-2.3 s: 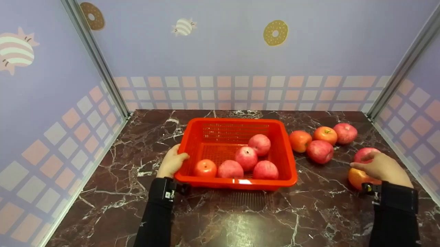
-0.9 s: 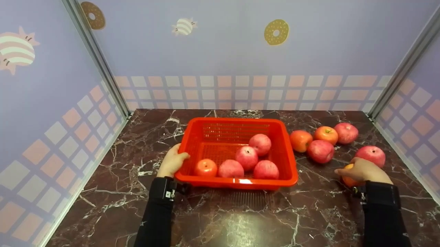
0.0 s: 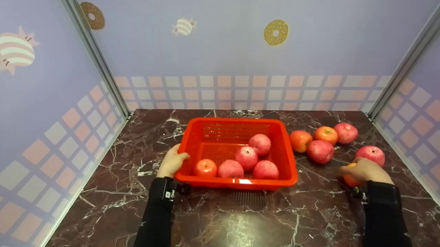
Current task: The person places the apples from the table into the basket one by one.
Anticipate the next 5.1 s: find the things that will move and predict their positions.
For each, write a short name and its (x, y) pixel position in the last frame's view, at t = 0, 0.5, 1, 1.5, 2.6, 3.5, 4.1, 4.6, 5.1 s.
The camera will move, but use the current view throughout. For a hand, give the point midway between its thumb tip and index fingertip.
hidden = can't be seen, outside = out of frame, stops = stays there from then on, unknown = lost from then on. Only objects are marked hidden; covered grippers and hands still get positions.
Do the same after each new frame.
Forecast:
yellow-orange apple: (352, 176) (352, 175) (351, 172) (349, 165) (325, 153) (296, 148) (274, 148) (269, 151) (266, 151)
right hand: (344, 163) (344, 164) (343, 160) (339, 154) (315, 144) (287, 141) (265, 144) (258, 149) (258, 147)

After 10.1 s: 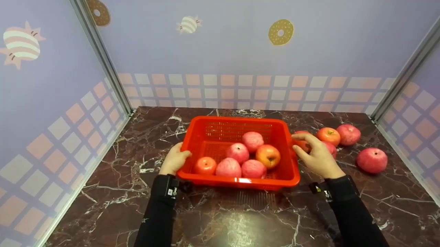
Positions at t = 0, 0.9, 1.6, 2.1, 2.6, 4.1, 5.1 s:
right hand: (291, 140) (309, 134) (321, 132) (340, 131) (356, 135) (363, 148) (360, 153)

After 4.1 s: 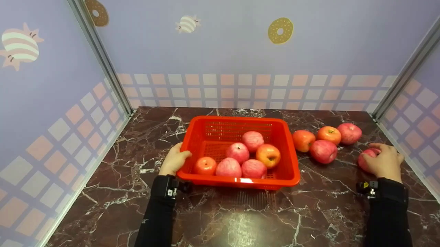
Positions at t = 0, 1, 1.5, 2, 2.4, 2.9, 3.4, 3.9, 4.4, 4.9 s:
pinkish-red apple: (369, 160) (369, 165) (369, 164) (368, 163) (367, 161) (367, 159) (366, 156) (363, 153) (357, 148) (350, 146)
right hand: (364, 147) (361, 152) (362, 152) (361, 149) (360, 148) (360, 146) (359, 143) (356, 139) (350, 134) (341, 132)

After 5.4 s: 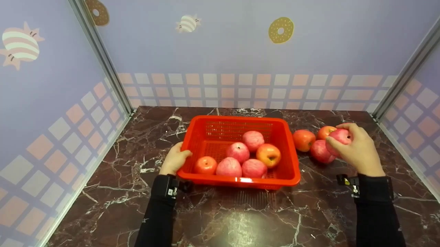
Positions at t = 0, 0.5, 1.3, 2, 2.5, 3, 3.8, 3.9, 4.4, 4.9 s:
pinkish-red apple: (340, 142) (324, 143) (292, 153) (274, 166) (270, 169) (264, 170) stops
right hand: (330, 130) (314, 133) (282, 146) (263, 161) (266, 158) (261, 166) stops

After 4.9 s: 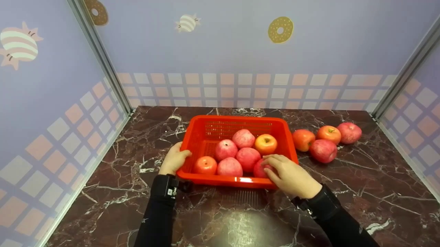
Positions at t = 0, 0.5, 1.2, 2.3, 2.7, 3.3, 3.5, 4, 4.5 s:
right hand: (260, 165) (261, 165) (264, 163) (272, 156) (275, 154) (283, 149) (286, 147) (295, 142) (308, 137)

